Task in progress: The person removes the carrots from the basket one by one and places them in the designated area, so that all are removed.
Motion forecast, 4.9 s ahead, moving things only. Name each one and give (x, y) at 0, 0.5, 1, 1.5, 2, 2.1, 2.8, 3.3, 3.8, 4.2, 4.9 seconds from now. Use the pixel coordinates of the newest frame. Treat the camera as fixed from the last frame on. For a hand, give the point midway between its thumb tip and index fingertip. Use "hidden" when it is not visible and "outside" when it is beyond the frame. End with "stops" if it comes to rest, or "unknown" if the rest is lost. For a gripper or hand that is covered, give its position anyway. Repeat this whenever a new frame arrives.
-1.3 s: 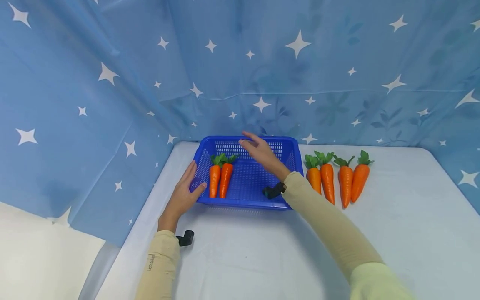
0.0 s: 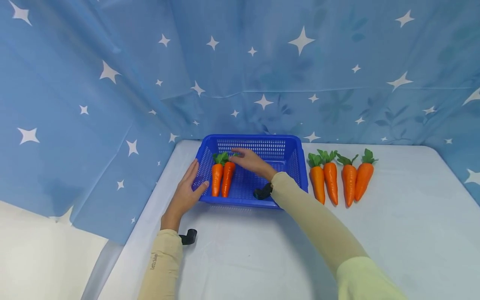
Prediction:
orange toy carrot: (227, 177) (227, 177) (227, 178) (226, 178) (226, 176) (226, 176) (228, 172) (233, 170) (237, 166) (239, 164) (245, 160)
right hand: (233, 154) (231, 159) (228, 162) (227, 164) (227, 163) (228, 163) (230, 159) (233, 156) (237, 152) (241, 149) (247, 145)

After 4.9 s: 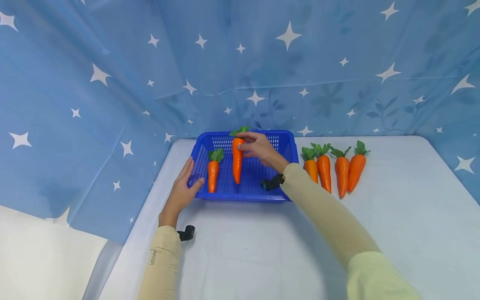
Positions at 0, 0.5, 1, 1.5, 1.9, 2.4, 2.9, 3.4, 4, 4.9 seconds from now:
orange toy carrot: (238, 157) (245, 154) (261, 152) (276, 148) (290, 147) (303, 150) (314, 151) (328, 151) (349, 156) (369, 163)
right hand: (240, 141) (247, 139) (265, 136) (281, 130) (295, 130) (309, 132) (321, 133) (335, 133) (356, 137) (378, 144)

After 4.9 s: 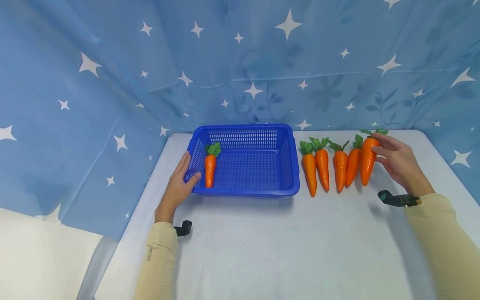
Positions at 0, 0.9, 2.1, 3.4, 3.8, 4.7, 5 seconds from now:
orange toy carrot: (368, 157) (366, 166) (367, 169) hidden (361, 167) stops
right hand: (377, 138) (377, 150) (377, 149) (346, 119) (325, 113) (286, 110) (276, 111)

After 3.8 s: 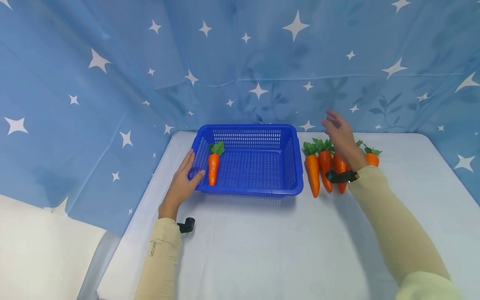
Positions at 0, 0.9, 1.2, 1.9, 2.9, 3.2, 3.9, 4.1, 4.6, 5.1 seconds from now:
right hand: (330, 114) (291, 110) (281, 111) (257, 120) (231, 138) (225, 143) (217, 151) (215, 154) (212, 158) (212, 158)

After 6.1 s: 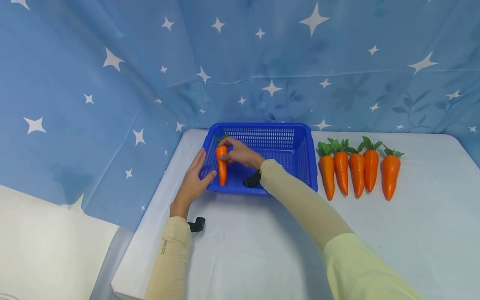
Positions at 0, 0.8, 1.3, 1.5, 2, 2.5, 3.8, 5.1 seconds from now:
orange toy carrot: (222, 163) (239, 154) (251, 150) (259, 147) (280, 138) (303, 135) (365, 146) hidden
right hand: (222, 152) (239, 140) (253, 135) (261, 131) (283, 123) (308, 118) (374, 126) unknown

